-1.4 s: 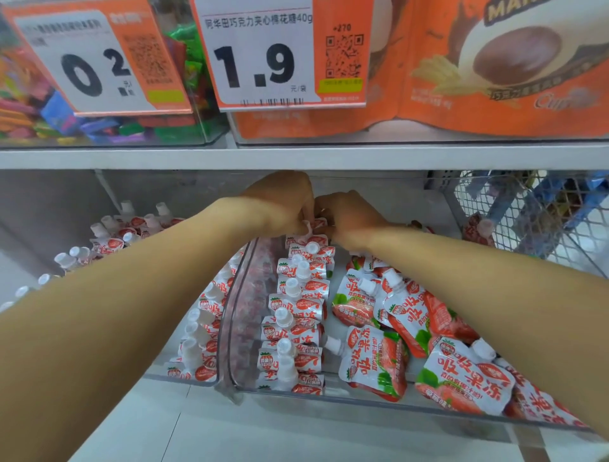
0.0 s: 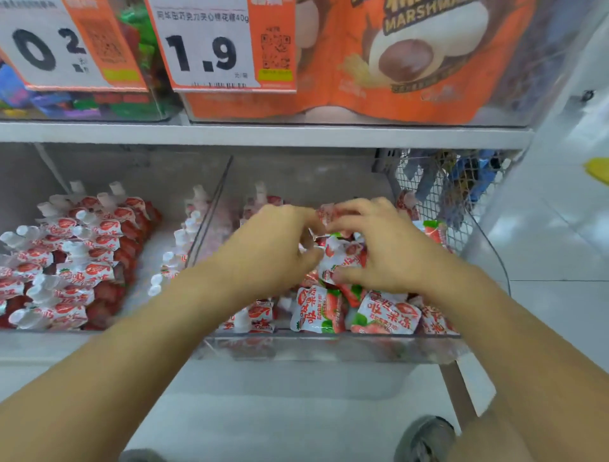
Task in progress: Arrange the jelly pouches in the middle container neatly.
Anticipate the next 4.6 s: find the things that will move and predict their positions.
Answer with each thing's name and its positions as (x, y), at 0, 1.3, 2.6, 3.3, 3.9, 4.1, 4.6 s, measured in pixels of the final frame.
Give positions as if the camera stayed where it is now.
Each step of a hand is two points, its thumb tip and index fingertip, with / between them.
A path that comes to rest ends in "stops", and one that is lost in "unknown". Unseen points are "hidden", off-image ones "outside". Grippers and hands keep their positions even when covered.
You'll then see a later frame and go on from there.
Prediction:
red and white jelly pouch: (319, 310) (326, 323) (314, 325) (321, 327) (323, 324) (321, 326) (317, 326)
red and white jelly pouch: hidden (391, 254) (319, 279) (312, 315) (320, 308) (317, 308) (308, 314)
red and white jelly pouch: (385, 315) (385, 315) (385, 315) (362, 309) (372, 254) (308, 265) (305, 282)
left hand: (321, 242)/(322, 223) (326, 315)/(330, 315) (314, 320)/(301, 316) (337, 336)/(333, 306) (334, 340)/(331, 312) (331, 341)/(332, 308) (324, 331)/(327, 303)
right hand: (326, 279)/(318, 224) (361, 287)/(358, 234) (323, 293)/(328, 264) (368, 325)/(362, 291) (373, 228)/(360, 214) (315, 262)/(296, 260) (298, 284)/(291, 285)

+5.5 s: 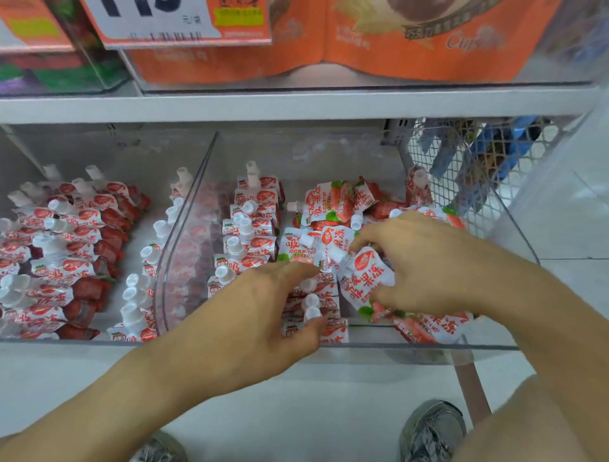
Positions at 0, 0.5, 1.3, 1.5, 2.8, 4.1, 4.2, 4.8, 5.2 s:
red and white jelly pouch: (366, 278) (287, 236) (188, 251) (217, 246) (298, 222) (311, 252) (312, 251) (298, 250) (298, 250)
red and white jelly pouch: (299, 246) (303, 243) (307, 240) (302, 253) (308, 270) stops
red and white jelly pouch: (326, 203) (326, 203) (326, 203) (326, 203) (326, 203) (330, 208) (326, 213) (273, 214) (223, 228)
left hand: (328, 324)/(329, 272) (306, 247)/(292, 210) (233, 252)/(219, 224) (252, 244)/(235, 223) (301, 227)/(302, 196) (308, 233)/(312, 231) (313, 235)/(312, 231) (279, 197)/(264, 191) (243, 220)/(224, 205)
right hand: (375, 292)/(355, 252) (318, 244)/(300, 211) (309, 260)/(314, 228) (311, 270)/(308, 241) (317, 246)/(312, 214) (330, 209)/(317, 165) (327, 222)/(313, 172) (298, 187)/(287, 183) (299, 235)/(310, 206)

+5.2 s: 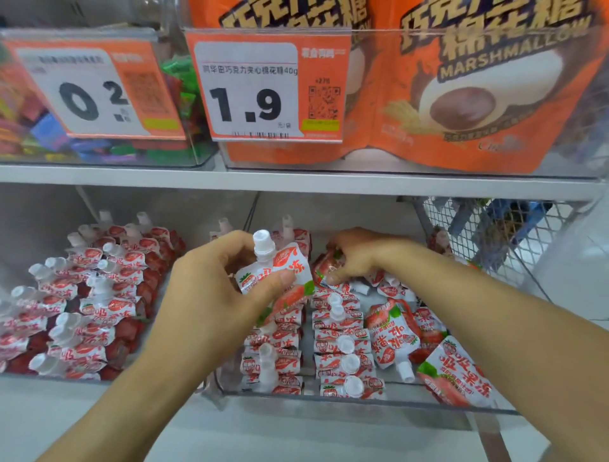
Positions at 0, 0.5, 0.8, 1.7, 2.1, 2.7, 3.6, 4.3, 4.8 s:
red and white jelly pouch: (278, 281) (281, 279) (286, 279) (337, 301) (339, 301) (341, 300) (342, 308) stops
red and white jelly pouch: (331, 269) (334, 263) (336, 271) (338, 281) stops
red and white jelly pouch: hidden hidden hidden (355, 215) (332, 249) (333, 264) stops
red and white jelly pouch: hidden hidden hidden (388, 272) (388, 272) (388, 272) (341, 246) (337, 249) (336, 244)
left hand: (297, 275)/(280, 261) (302, 275)/(283, 259) (308, 275)/(288, 259) (361, 304)/(349, 283) (368, 337)/(350, 310) (365, 322)/(345, 296) (363, 314)/(358, 285) (368, 323)/(358, 288) (367, 331)/(357, 288)
right hand: (326, 284)/(335, 257) (338, 280)/(328, 254) (317, 271)/(315, 263) (341, 226)/(356, 215) (325, 256)/(326, 235) (354, 257)/(329, 253) (336, 238)/(345, 236) (330, 231)/(331, 232) (368, 290)/(375, 268)

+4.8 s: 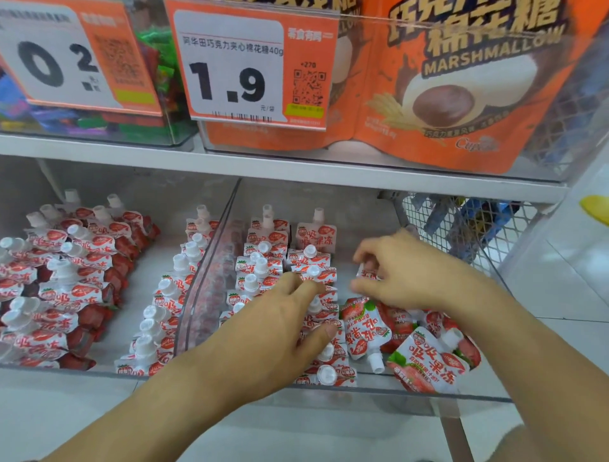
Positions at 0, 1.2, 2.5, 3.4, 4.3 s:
red and white jelly pouch: (315, 276) (315, 276) (315, 276) (332, 282) (336, 283)
red and white jelly pouch: (365, 326) (369, 232) (322, 232) (349, 242) (349, 242)
left hand: (342, 321)/(334, 280) (331, 212)/(330, 208) (320, 237)/(303, 233) (325, 289)/(333, 276) (339, 248)/(317, 260)
right hand: (345, 283)/(353, 261) (366, 227)/(365, 229) (332, 235)/(323, 230) (331, 262)/(329, 262) (339, 293)/(325, 288)

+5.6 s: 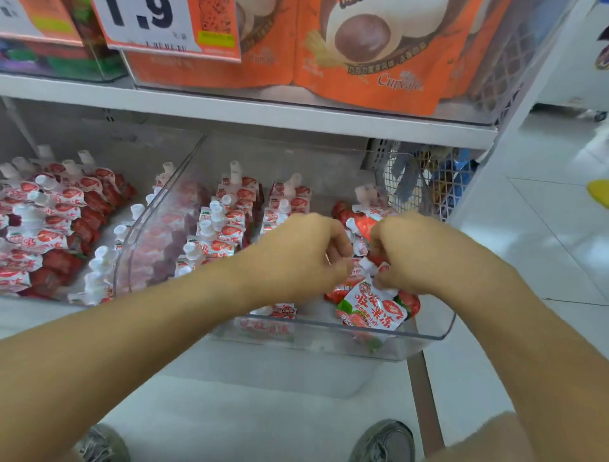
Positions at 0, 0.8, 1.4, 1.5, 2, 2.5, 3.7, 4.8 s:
red and white jelly pouch: (371, 309) (329, 290) (349, 295) (358, 304) (358, 316) (355, 319) (338, 320) (338, 320)
red and white jelly pouch: (357, 278) (370, 293) (370, 249) (377, 267) (358, 301) (351, 301) stops
red and white jelly pouch: hidden hidden hidden hidden hidden hidden (371, 275) (341, 281)
red and white jelly pouch: hidden hidden hidden hidden hidden hidden (325, 275) (341, 262)
left hand: (349, 261)/(349, 254) (338, 287)/(318, 267) (362, 299)/(346, 280) (369, 311)/(350, 292) (373, 316)/(366, 280) (363, 317)/(351, 301) (331, 261)/(323, 243) (359, 247)/(358, 247)
right hand: (373, 287)/(380, 261) (382, 301)/(386, 281) (359, 270)/(378, 248) (365, 283)/(377, 269) (368, 288)/(342, 289) (366, 259)/(359, 242) (368, 268)/(356, 254) (353, 280)/(348, 260)

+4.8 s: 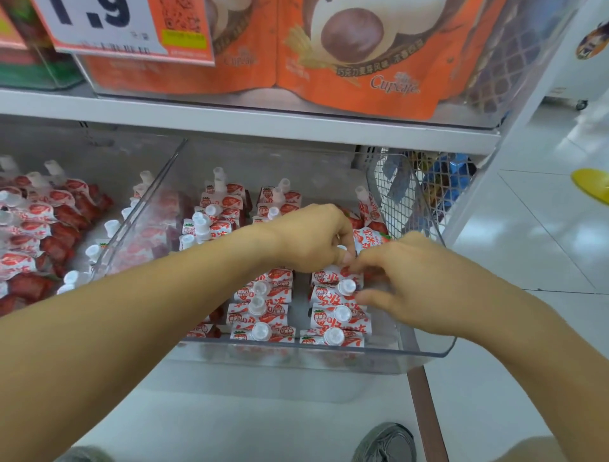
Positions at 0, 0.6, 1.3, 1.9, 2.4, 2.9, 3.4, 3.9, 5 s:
red and white jelly pouch: (340, 318) (331, 317) (331, 311) (338, 304) stops
red and white jelly pouch: (336, 295) (330, 294) (329, 294) (332, 280) stops
red and white jelly pouch: (335, 274) (327, 276) (329, 275) (320, 258) (320, 258) (320, 258) (320, 258) (320, 258) (334, 255)
red and white jelly pouch: (368, 240) (368, 240) (368, 240) (363, 239) (361, 225) (345, 211) (246, 233) (203, 229) (305, 211)
left hand: (353, 256)/(352, 256) (326, 292)/(353, 243) (338, 311)/(342, 256) (333, 223)/(339, 221) (347, 206)/(332, 211) (337, 166)/(343, 165) (256, 202)/(263, 200) (228, 210)/(242, 188) (308, 186)/(311, 174)
right hand: (349, 295)/(342, 272) (291, 337)/(334, 259) (343, 347)/(359, 314) (373, 221)/(365, 213) (363, 211)/(356, 202) (347, 184)/(353, 169) (303, 185)/(297, 186) (316, 247)/(304, 236) (355, 292)/(339, 249)

